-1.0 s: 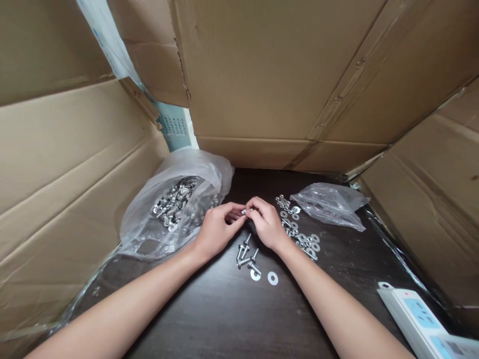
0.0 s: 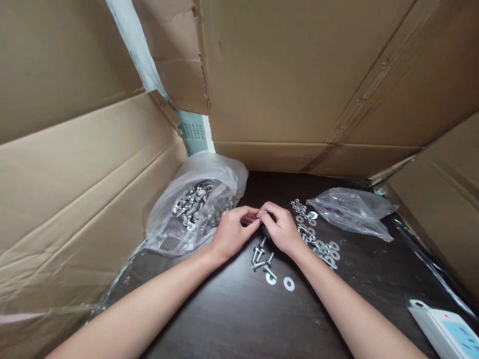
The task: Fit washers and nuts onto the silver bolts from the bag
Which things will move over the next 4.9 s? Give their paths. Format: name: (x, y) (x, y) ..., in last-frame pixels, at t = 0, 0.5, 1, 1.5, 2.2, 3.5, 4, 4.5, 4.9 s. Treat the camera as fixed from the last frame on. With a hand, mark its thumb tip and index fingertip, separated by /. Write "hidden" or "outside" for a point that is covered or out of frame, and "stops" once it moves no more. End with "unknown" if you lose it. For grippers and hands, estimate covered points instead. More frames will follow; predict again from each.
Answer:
silver bolt: hidden hidden hidden hidden hidden (257, 203) (258, 202) (261, 203) (266, 210)
left hand: (259, 219)/(264, 215) (222, 209)/(214, 217) (238, 206)/(222, 223) (268, 214)/(253, 238) (260, 227)/(264, 230) (257, 207)/(256, 204) (260, 205)/(256, 199) (259, 203)/(258, 200) (264, 212)/(262, 208)
right hand: (260, 210)/(263, 221) (269, 201)/(260, 216) (261, 205)/(258, 212) (322, 204)/(309, 203) (318, 215)/(308, 213) (255, 209)/(256, 209) (255, 206)/(261, 199) (296, 190)/(292, 188) (299, 197)/(296, 197)

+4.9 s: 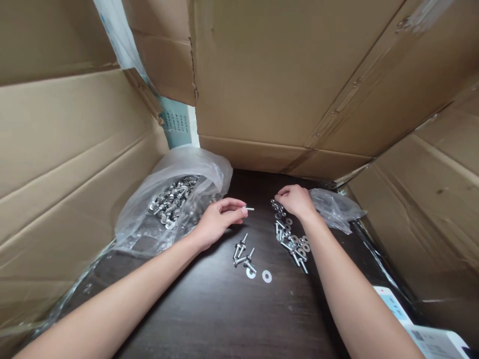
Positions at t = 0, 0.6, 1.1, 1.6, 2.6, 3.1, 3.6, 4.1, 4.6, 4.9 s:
silver bolt: (249, 208) (246, 211) (238, 208) (238, 207) (235, 207) stops
left hand: (247, 210)/(245, 206) (248, 215)/(246, 206) (241, 211)/(238, 206) (241, 208)/(241, 206) stops
right hand: (278, 196)/(275, 197) (266, 192)/(263, 189) (247, 203)/(246, 201) (244, 205)/(241, 203) (241, 207)/(235, 202) (241, 207)/(238, 204) stops

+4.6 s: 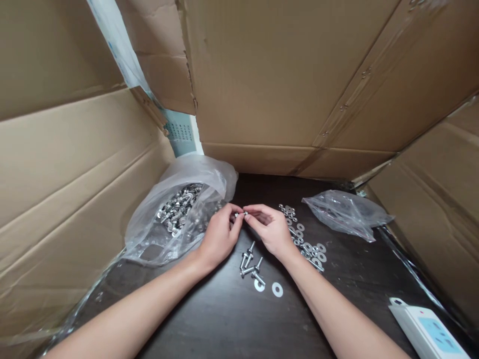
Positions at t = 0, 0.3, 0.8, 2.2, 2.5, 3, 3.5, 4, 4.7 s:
left hand: (242, 214)/(244, 214) (243, 214)/(244, 214) (245, 215)/(242, 204) (251, 219)/(251, 213) (250, 218)/(250, 215) (251, 218)/(251, 214) (249, 216)/(249, 211) stops
right hand: (243, 217)/(242, 210) (244, 217)/(242, 212) (244, 211)/(245, 207) (253, 210)/(252, 217) (256, 202)/(258, 227) (251, 209)/(249, 218) (258, 200)/(255, 224) (256, 202)/(256, 225) (260, 216)/(250, 209)

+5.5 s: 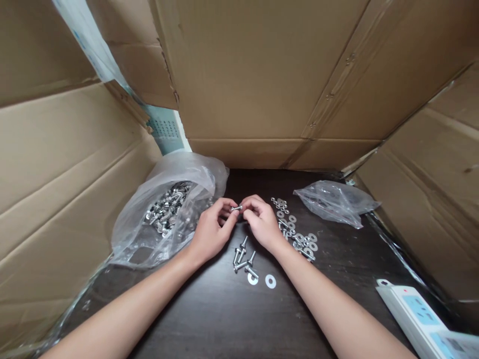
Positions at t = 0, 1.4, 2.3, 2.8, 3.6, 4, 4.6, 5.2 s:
right hand: (245, 211)/(242, 213) (245, 212)/(241, 212) (244, 212)/(243, 216) (240, 207)/(240, 218) (245, 200)/(243, 215) (242, 205)/(240, 214) (242, 212)/(238, 207) (246, 213)/(240, 206)

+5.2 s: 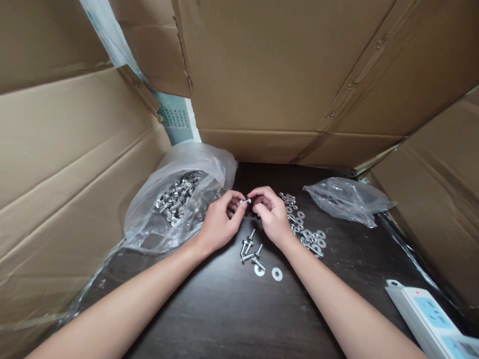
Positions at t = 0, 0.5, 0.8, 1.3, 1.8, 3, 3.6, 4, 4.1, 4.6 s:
right hand: (256, 206)/(249, 198) (253, 205)/(248, 202) (254, 205)/(248, 199) (255, 203)/(251, 207) (255, 205)/(249, 200) (251, 199)/(250, 207) (252, 202)/(248, 203) (255, 206)/(249, 202) (255, 205)/(249, 202) (250, 198)/(247, 204)

